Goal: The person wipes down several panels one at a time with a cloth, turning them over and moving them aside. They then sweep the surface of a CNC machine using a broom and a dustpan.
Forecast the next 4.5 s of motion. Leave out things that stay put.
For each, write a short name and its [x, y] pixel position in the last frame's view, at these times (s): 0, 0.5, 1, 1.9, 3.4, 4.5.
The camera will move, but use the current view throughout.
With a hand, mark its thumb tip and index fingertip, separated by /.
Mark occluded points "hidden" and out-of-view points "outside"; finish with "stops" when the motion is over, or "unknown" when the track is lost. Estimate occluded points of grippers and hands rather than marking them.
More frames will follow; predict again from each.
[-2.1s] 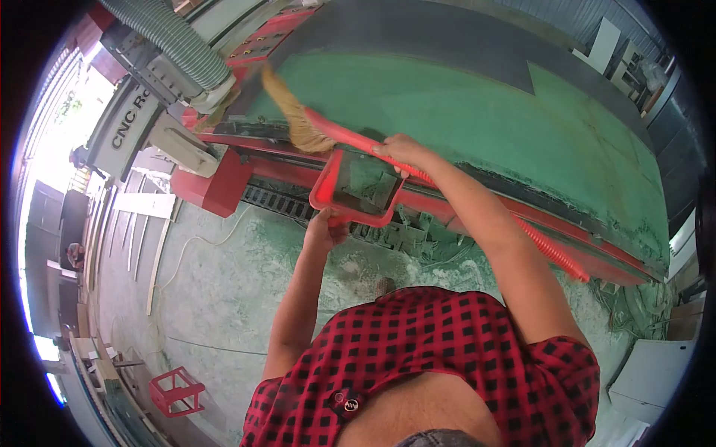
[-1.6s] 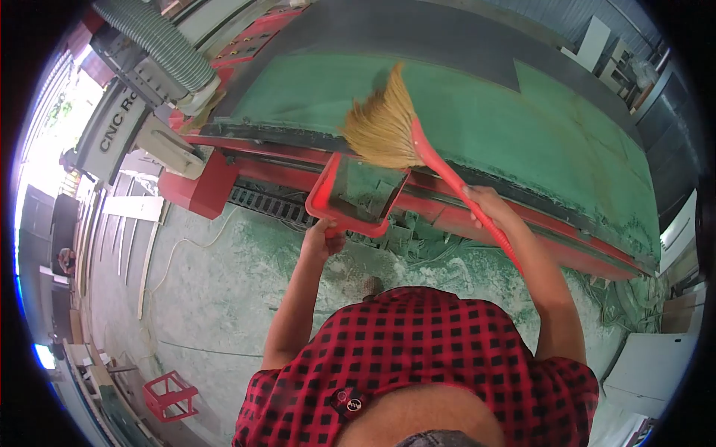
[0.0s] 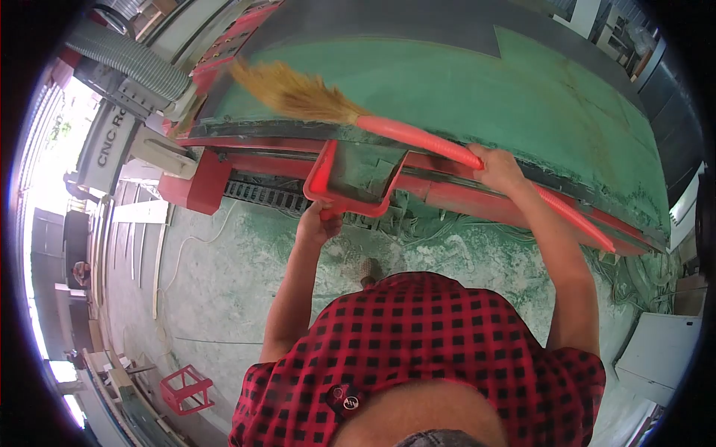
straw broom with red handle: [423, 140] [420, 174] [510, 197] [603, 244] [615, 245] [586, 242]
red plastic dustpan: [357, 177] [350, 188] [409, 188] [512, 224] [531, 213] [520, 211]
left hand: [326, 202]/[334, 205] [321, 201]/[327, 201] [365, 219]/[371, 223] [470, 235]/[472, 242] [497, 228]/[500, 238] [489, 230]/[491, 239]
right hand: [480, 171]/[471, 148] [459, 193]/[462, 178] [520, 257]/[528, 236] [581, 272]/[586, 270] [591, 265]/[596, 266] [564, 291]/[573, 284]

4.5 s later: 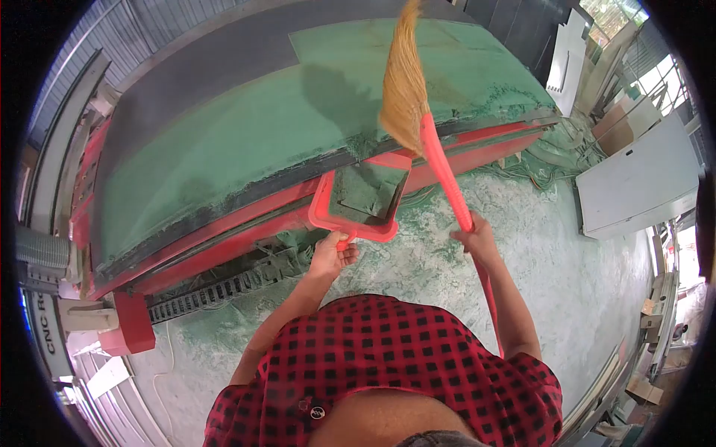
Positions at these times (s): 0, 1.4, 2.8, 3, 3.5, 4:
straw broom with red handle: [445, 179] [446, 181] [356, 233] [366, 242] [403, 208] [349, 209]
red plastic dustpan: [361, 197] [329, 210] [294, 231] [289, 234] [289, 232] [279, 237]
left hand: [342, 233]/[351, 238] [309, 249]/[317, 251] [283, 269]/[293, 269] [280, 273]/[288, 273] [277, 279]/[286, 278] [270, 284]/[279, 283]
right hand: [452, 236]/[459, 223] [464, 241]/[467, 226] [373, 289]/[378, 274] [388, 301]/[388, 285] [410, 273]/[416, 258] [372, 264]/[376, 251]

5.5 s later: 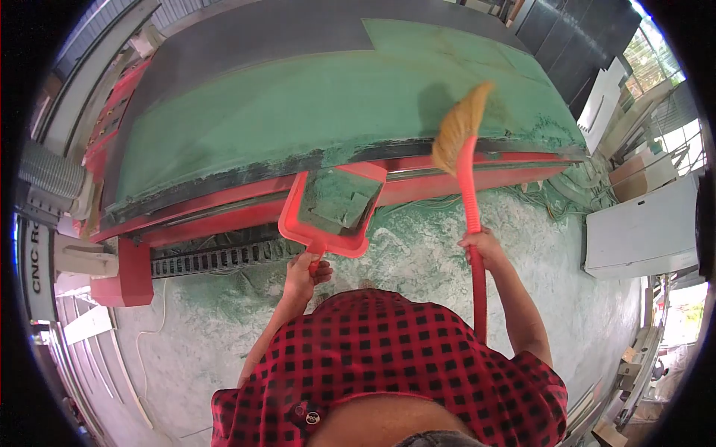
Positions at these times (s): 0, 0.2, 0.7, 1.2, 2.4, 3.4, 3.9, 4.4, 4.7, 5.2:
straw broom with red handle: [469, 197] [427, 198] [381, 221] [424, 192] [388, 177] [347, 186] [209, 176] [240, 155] [304, 145] [373, 142]
red plastic dustpan: hidden [325, 209] [309, 215] [304, 212] [297, 216] [271, 225] [263, 225] [270, 222] [283, 217] [300, 214]
right hand: [462, 242]/[468, 237] [429, 248]/[435, 241] [398, 274]/[401, 259] [451, 256]/[451, 238] [436, 221]/[435, 204] [412, 204]/[405, 188] [255, 178]/[258, 156] [274, 154]/[283, 136] [350, 147]/[357, 130] [432, 156]/[442, 148]

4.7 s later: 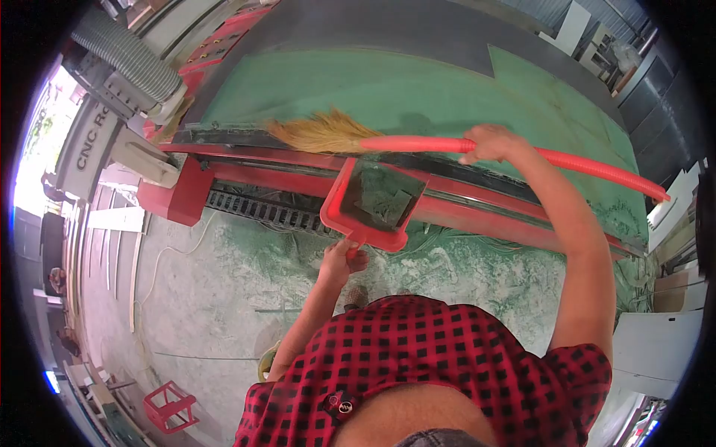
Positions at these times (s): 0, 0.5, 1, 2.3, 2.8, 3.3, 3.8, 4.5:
straw broom with red handle: [423, 144] [487, 168] [497, 194] [448, 200] [344, 135] [290, 135] [410, 147] [531, 198]
red plastic dustpan: [375, 201] [392, 205] [396, 209] [368, 219] [348, 205] [331, 205] [354, 204] [412, 214]
left hand: [351, 241]/[359, 242] [366, 243]/[375, 243] [372, 240]/[378, 242] [347, 241]/[355, 240] [327, 244]/[336, 246] [309, 248]/[319, 249] [327, 240]/[335, 243] [386, 250]/[393, 252]
right hand: [465, 163]/[474, 150] [532, 200]/[541, 196] [530, 216]/[535, 202] [492, 222]/[497, 205] [394, 153]/[411, 152] [314, 138]/[329, 127] [446, 160]/[464, 163] [559, 222]/[567, 231]

